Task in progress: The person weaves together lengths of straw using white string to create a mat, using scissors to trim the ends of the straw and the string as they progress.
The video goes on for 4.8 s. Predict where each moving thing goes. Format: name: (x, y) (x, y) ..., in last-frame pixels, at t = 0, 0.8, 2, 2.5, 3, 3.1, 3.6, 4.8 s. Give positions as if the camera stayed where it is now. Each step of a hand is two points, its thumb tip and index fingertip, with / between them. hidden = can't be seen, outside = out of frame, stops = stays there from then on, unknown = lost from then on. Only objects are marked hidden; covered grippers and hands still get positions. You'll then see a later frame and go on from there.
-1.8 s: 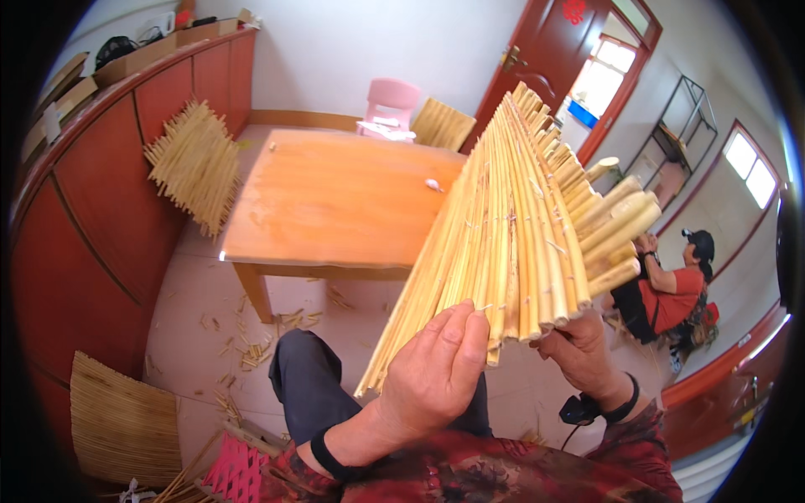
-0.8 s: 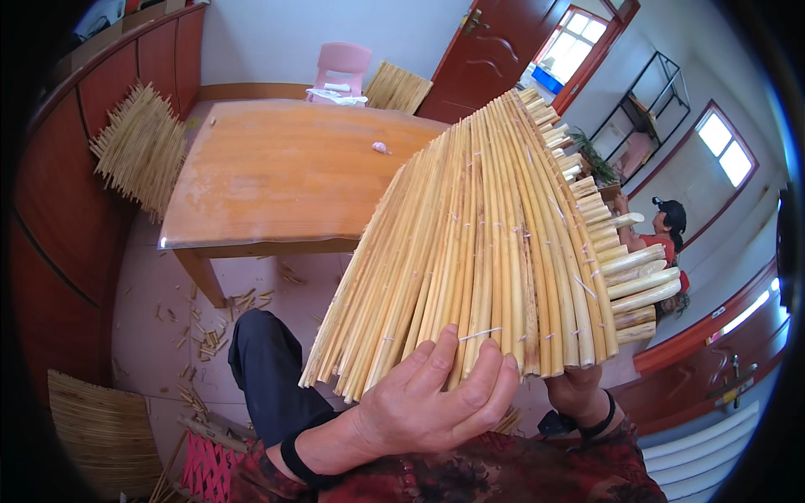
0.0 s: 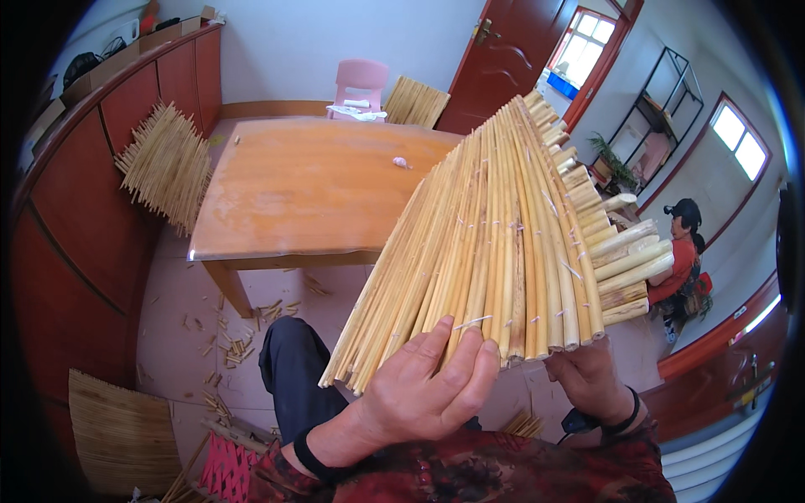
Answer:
stitched two-layer straw mat: (493, 245) (479, 242) (480, 246) (471, 235) (498, 251) (499, 261) (511, 265) (323, 257)
large sewing needle: hidden hidden hidden (471, 320) (529, 319) (529, 319) (529, 319) hidden
left hand: (477, 365)/(489, 347) (457, 371)/(467, 362) (476, 383)/(490, 373) (498, 366)/(496, 341) (513, 358)/(536, 330) (515, 364)/(540, 333) (478, 372)/(495, 344) (352, 392)/(349, 380)
right hand: (545, 366)/(537, 350) (536, 348)/(522, 340) (540, 366)/(533, 340) (526, 345)/(519, 317) (620, 315)/(583, 279) (612, 309)/(585, 279) (620, 320)/(605, 290) (406, 352)/(403, 361)

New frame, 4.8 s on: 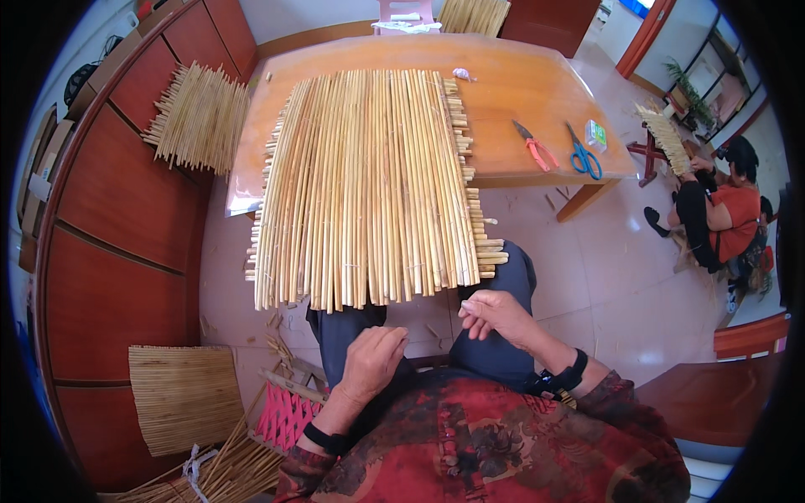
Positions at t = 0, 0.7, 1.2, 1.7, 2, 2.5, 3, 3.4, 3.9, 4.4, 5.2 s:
stitched two-layer straw mat: (371, 189) (363, 189) (363, 182) (361, 177) (357, 183) stops
large sewing needle: hidden hidden (413, 238) (412, 243) (411, 246) (410, 250) (399, 257) (412, 259) (427, 261) hidden hidden
length of white string: hidden (422, 267) (418, 257) (486, 160) (424, 256) (417, 257) (409, 263) (415, 261) (463, 231) stops
left hand: (406, 343)/(404, 328) (436, 283)/(439, 273) (435, 275)/(433, 264) (435, 274)/(433, 264) (440, 275)/(435, 261) (441, 274)/(432, 258) (438, 274)/(438, 267) (439, 278)/(438, 264) (427, 288)/(428, 272) stops
right hand: (468, 298)/(464, 308) (440, 276)/(443, 271) (442, 205)/(438, 208) (483, 71)/(476, 76) (437, 259)/(437, 251) (432, 254)/(434, 262) (414, 262)/(423, 280) (435, 228)/(443, 238) (449, 269)/(442, 259) (451, 273)/(447, 270) (448, 267)/(442, 266)

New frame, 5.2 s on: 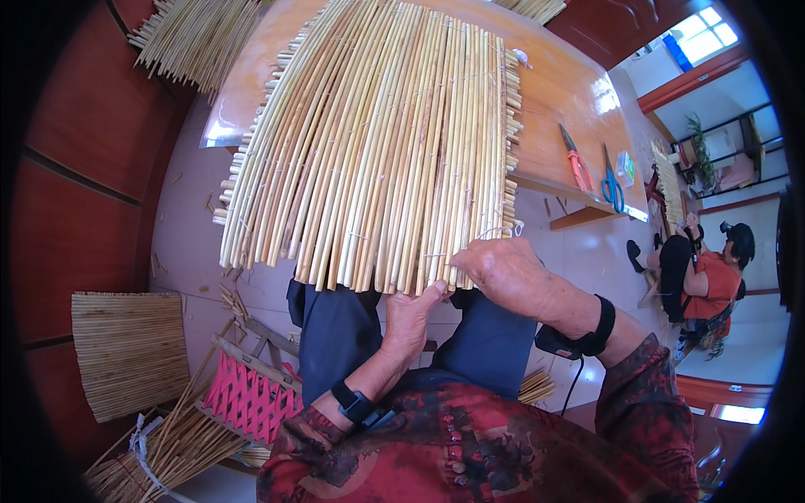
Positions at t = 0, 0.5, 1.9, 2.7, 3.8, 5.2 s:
length of white string: (496, 231) (493, 229) (442, 254) (440, 255) (433, 256) hidden
right hand: (471, 269)/(463, 265) (468, 278)/(469, 271) (477, 258)/(469, 255) (489, 253)/(483, 252) (471, 264)/(472, 257) (456, 268)/(456, 260)

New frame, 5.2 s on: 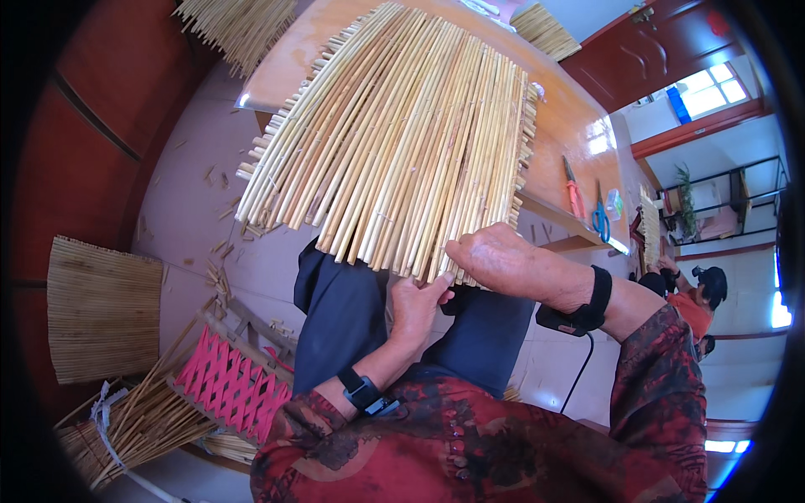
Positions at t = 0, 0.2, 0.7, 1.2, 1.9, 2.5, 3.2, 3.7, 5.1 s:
stitched two-layer straw mat: (405, 141) (405, 139) (404, 140) (406, 140) (428, 135) (463, 101) (475, 94) (419, 181) (427, 188)
left hand: (448, 275)/(444, 270) (448, 274)/(444, 270) (444, 272)/(442, 268) (440, 270)/(440, 267) (395, 293)/(425, 256) (456, 203)/(485, 173) (401, 161)/(395, 104) (317, 245)/(311, 226) (303, 294)/(303, 313)
right hand: (467, 263)/(467, 256) (463, 267)/(465, 262) (459, 267)/(461, 256) (445, 276)/(449, 255) (461, 333)/(451, 322) (542, 267)/(529, 217) (521, 185)/(535, 114) (360, 249)/(345, 222) (567, 193)/(564, 196)

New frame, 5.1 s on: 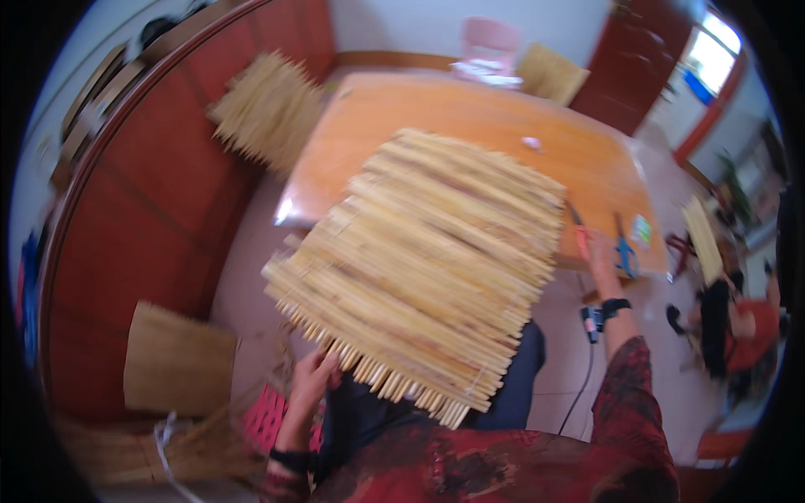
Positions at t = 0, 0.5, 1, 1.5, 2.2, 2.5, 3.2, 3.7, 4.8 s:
red-handled pliers: (581, 234) (574, 243) (394, 351) (371, 342) (372, 318) (367, 316) (362, 313) (373, 304) (366, 305)
left hand: (334, 354)/(336, 369) (348, 359)/(346, 367) (408, 362)/(419, 362) (387, 353)/(398, 353) (379, 355)/(389, 358) (359, 342)/(339, 336) (345, 321)/(338, 315) (348, 319)/(347, 313) (352, 325)/(346, 318)
right hand: (584, 232)/(584, 235) (583, 252)/(577, 249) (422, 347)/(415, 339) (397, 338)/(394, 325) (400, 329)/(386, 309) (389, 321)/(380, 305) (376, 319)/(375, 307) (387, 309)/(382, 294) (378, 306)/(376, 293)

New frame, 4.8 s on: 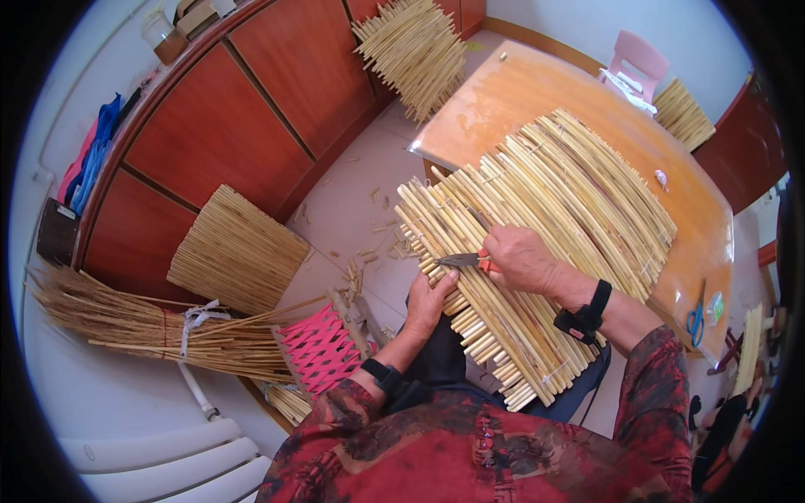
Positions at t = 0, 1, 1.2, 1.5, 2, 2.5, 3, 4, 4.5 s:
stitched two-layer straw mat: (538, 245) (570, 251) (570, 251) (570, 251) (570, 251) (570, 251) (549, 240) (561, 244) (551, 242)
red-handled pliers: (481, 260) (582, 265) (627, 281) (666, 284) (679, 284) stops
large sewing needle: hidden (542, 228) (608, 244) (525, 255) stops
length of white string: hidden (513, 259) (559, 256) (494, 249) (494, 249) (494, 249) (482, 242) (493, 253) (463, 292)
left hand: (454, 274)/(448, 265) (414, 268)/(400, 248) (408, 285)/(403, 272) (410, 292)/(410, 279) (419, 291)/(419, 282) (410, 275)/(409, 256) (457, 266)/(455, 264) (456, 284)/(454, 253) (452, 284)/(455, 256)
right hand: (490, 266)/(495, 253) (574, 285)/(575, 271) (616, 296)/(621, 285) (665, 293)/(670, 291) (673, 287)/(682, 286) (547, 369)/(553, 354) (503, 268)/(503, 249) (469, 272)/(477, 271) (465, 292)/(470, 293)

